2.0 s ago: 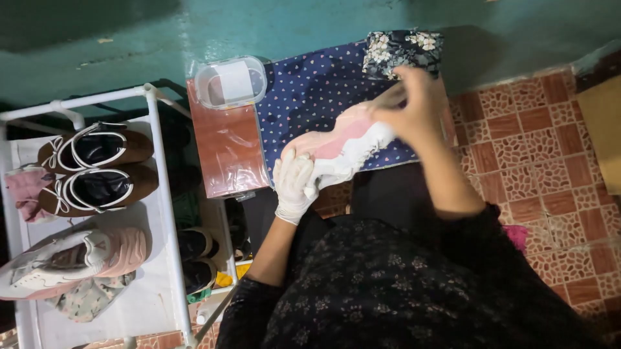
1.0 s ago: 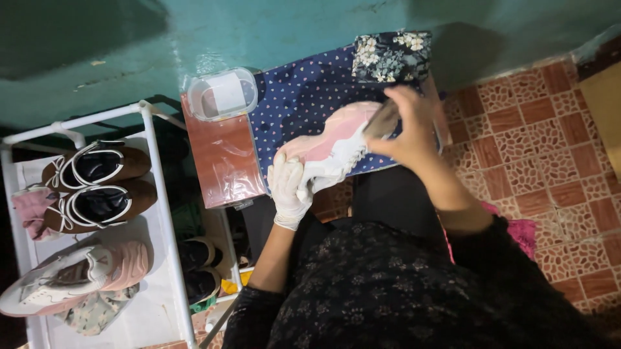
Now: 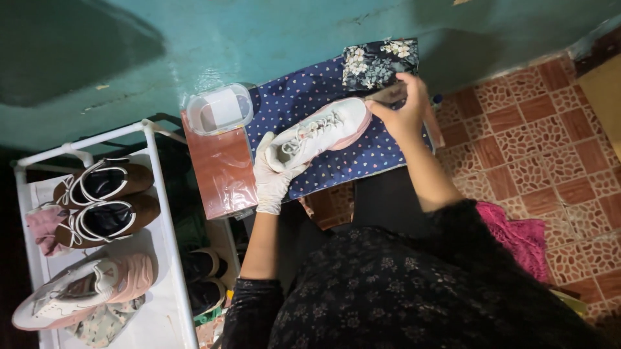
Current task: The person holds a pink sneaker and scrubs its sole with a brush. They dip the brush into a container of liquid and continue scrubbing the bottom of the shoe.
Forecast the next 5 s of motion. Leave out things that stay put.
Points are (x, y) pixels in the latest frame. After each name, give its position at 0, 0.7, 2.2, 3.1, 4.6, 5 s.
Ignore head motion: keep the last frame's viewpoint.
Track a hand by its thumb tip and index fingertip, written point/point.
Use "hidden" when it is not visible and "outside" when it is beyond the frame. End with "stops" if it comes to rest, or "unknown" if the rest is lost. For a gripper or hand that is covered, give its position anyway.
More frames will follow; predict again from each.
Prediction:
wooden scrub brush: (387, 95) (385, 102) (378, 99) (342, 149) (380, 114) (420, 115)
left hand: (304, 167)/(270, 135) (303, 162)/(272, 135) (312, 157)/(281, 142) (320, 172)/(286, 147) (318, 176)/(302, 163) (298, 152)/(287, 149)
right hand: (369, 107)/(397, 75) (368, 114)/(399, 88) (360, 113)/(385, 84) (323, 167)/(340, 141) (365, 116)/(383, 100) (407, 117)/(432, 102)

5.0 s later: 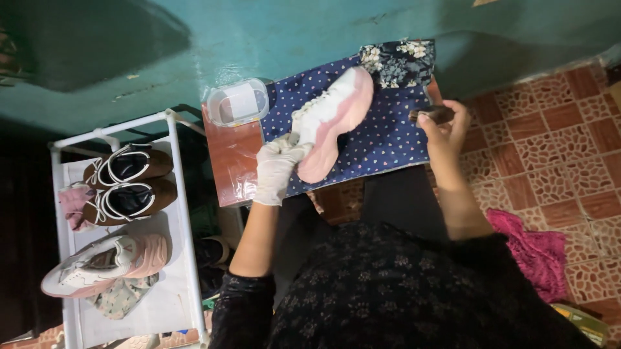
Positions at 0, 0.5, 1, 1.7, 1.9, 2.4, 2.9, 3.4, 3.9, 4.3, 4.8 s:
pink and white sneaker: (333, 120) (316, 125) (309, 129) (300, 135) stops
wooden scrub brush: (431, 114) (420, 119) (419, 122) (393, 134) (381, 124) (244, 78) (232, 94) (234, 96) (234, 98) (226, 99) (214, 83)
left hand: (308, 146)/(298, 143) (297, 147)/(297, 152) (301, 165)/(294, 171) (255, 149)/(256, 149) (259, 153)/(260, 153) (260, 155)/(261, 153) (272, 153)/(273, 152) stops
right hand: (417, 116)/(444, 102) (409, 121)/(431, 108) (445, 112)/(429, 111) (431, 120)/(389, 123) (397, 118)/(371, 119) (250, 95)/(253, 66) (243, 101)/(241, 88) (246, 100)/(246, 91) (248, 101)/(244, 93) (241, 102)/(233, 91) (227, 91)/(226, 80)

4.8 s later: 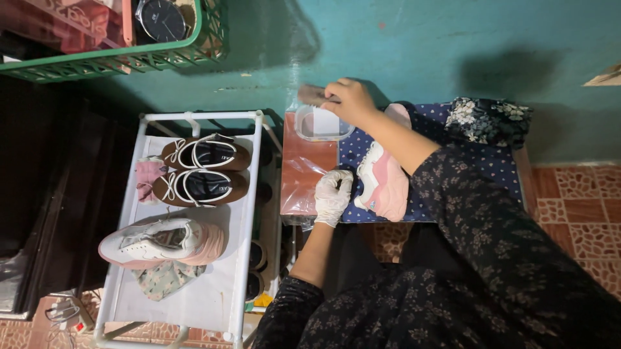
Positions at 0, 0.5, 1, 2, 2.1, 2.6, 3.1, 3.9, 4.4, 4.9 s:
pink and white sneaker: (385, 166) (385, 166) (385, 166) (385, 166) (385, 166) (396, 154) (394, 149) (407, 148) (401, 149) (401, 149)
wooden scrub brush: (314, 96) (311, 91) (313, 88) (426, 160) (435, 178) (442, 186) (448, 181) (432, 181) (425, 185) (430, 183)
left hand: (350, 177)/(351, 176) (349, 177)/(350, 176) (346, 179)/(350, 178) (356, 175)/(353, 169) (382, 180)/(371, 165) (398, 224)/(413, 165) (417, 204)/(417, 164) (431, 189)/(420, 155) (425, 206)/(414, 158) (426, 202)/(416, 157)
right hand: (323, 106)/(327, 97) (322, 100)/(329, 95) (324, 95)/(325, 88) (437, 165)/(438, 149) (449, 184)/(449, 170) (452, 194)/(453, 182) (458, 187)/(457, 177) (435, 192)/(442, 166) (423, 201)/(432, 175) (430, 196)/(438, 173)

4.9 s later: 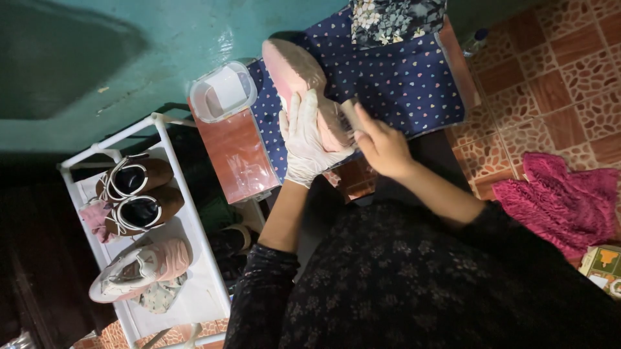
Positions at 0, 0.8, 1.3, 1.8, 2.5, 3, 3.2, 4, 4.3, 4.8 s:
wooden scrub brush: (350, 119) (332, 124) (354, 105) (348, 108) (330, 118) (367, 91) (331, 123) (345, 120) (349, 137) (365, 141)
left hand: (352, 144)/(321, 99) (351, 142)/(311, 97) (354, 154)/(314, 99) (355, 150)/(313, 99) (350, 142)/(311, 99) (352, 146)/(306, 100) (350, 141)/(310, 100) (357, 153)/(312, 101) (356, 144)/(313, 101) (332, 127)/(312, 95)
right hand: (357, 134)/(354, 105) (344, 141)/(339, 112) (359, 123)/(357, 93) (350, 124)/(345, 96) (339, 139)/(330, 110) (372, 98)/(376, 69) (342, 140)/(338, 111) (352, 134)/(348, 105) (360, 153)/(354, 128) (372, 154)/(372, 129)

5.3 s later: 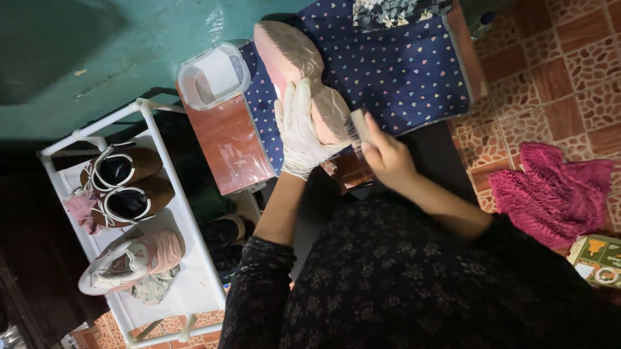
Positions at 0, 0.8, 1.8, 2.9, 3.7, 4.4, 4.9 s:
wooden scrub brush: (357, 131) (343, 128) (347, 105) (322, 111) (342, 93) (331, 109) (335, 125)
left hand: (350, 131)/(316, 89) (331, 120)/(310, 86) (353, 132)/(311, 86) (341, 122)/(305, 89) (349, 134)/(303, 87) (350, 130)/(302, 86) (341, 122)/(299, 86)
right hand: (366, 146)/(365, 120) (353, 148)/(350, 119) (354, 119)/(352, 88) (333, 126)/(327, 95) (353, 105)/(349, 73) (347, 119)/(339, 92) (348, 145)/(341, 118)

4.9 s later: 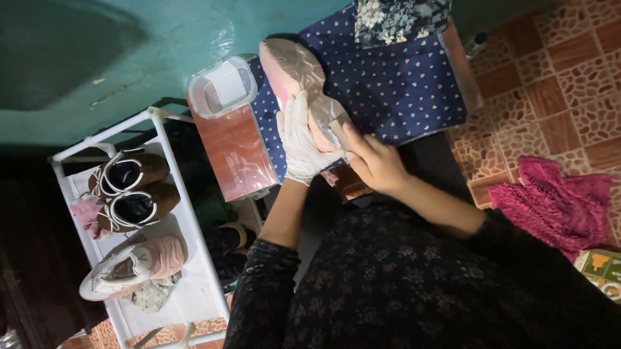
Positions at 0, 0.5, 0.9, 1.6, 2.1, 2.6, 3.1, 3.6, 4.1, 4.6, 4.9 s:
wooden scrub brush: (340, 136) (330, 121) (348, 111) (361, 121) (339, 107) (339, 104) (326, 115) (353, 99) (334, 114) (346, 121) (343, 138)
left hand: (346, 132)/(306, 98) (352, 150)/(306, 102) (356, 152)/(311, 100) (353, 142)/(310, 98) (357, 151)/(308, 99) (358, 149)/(308, 99) (346, 134)/(307, 99) (355, 145)/(307, 99) (354, 137)/(309, 96) (336, 121)/(304, 94) (331, 122)/(306, 95)
right hand: (352, 155)/(345, 129) (344, 132)/(337, 105) (360, 122)/(355, 93) (368, 134)/(367, 105) (348, 122)/(341, 92) (350, 115)/(344, 86) (339, 129)/(330, 99) (358, 111)/(353, 85) (343, 127)/(337, 96) (354, 133)/(350, 106) (355, 158)/(349, 134)

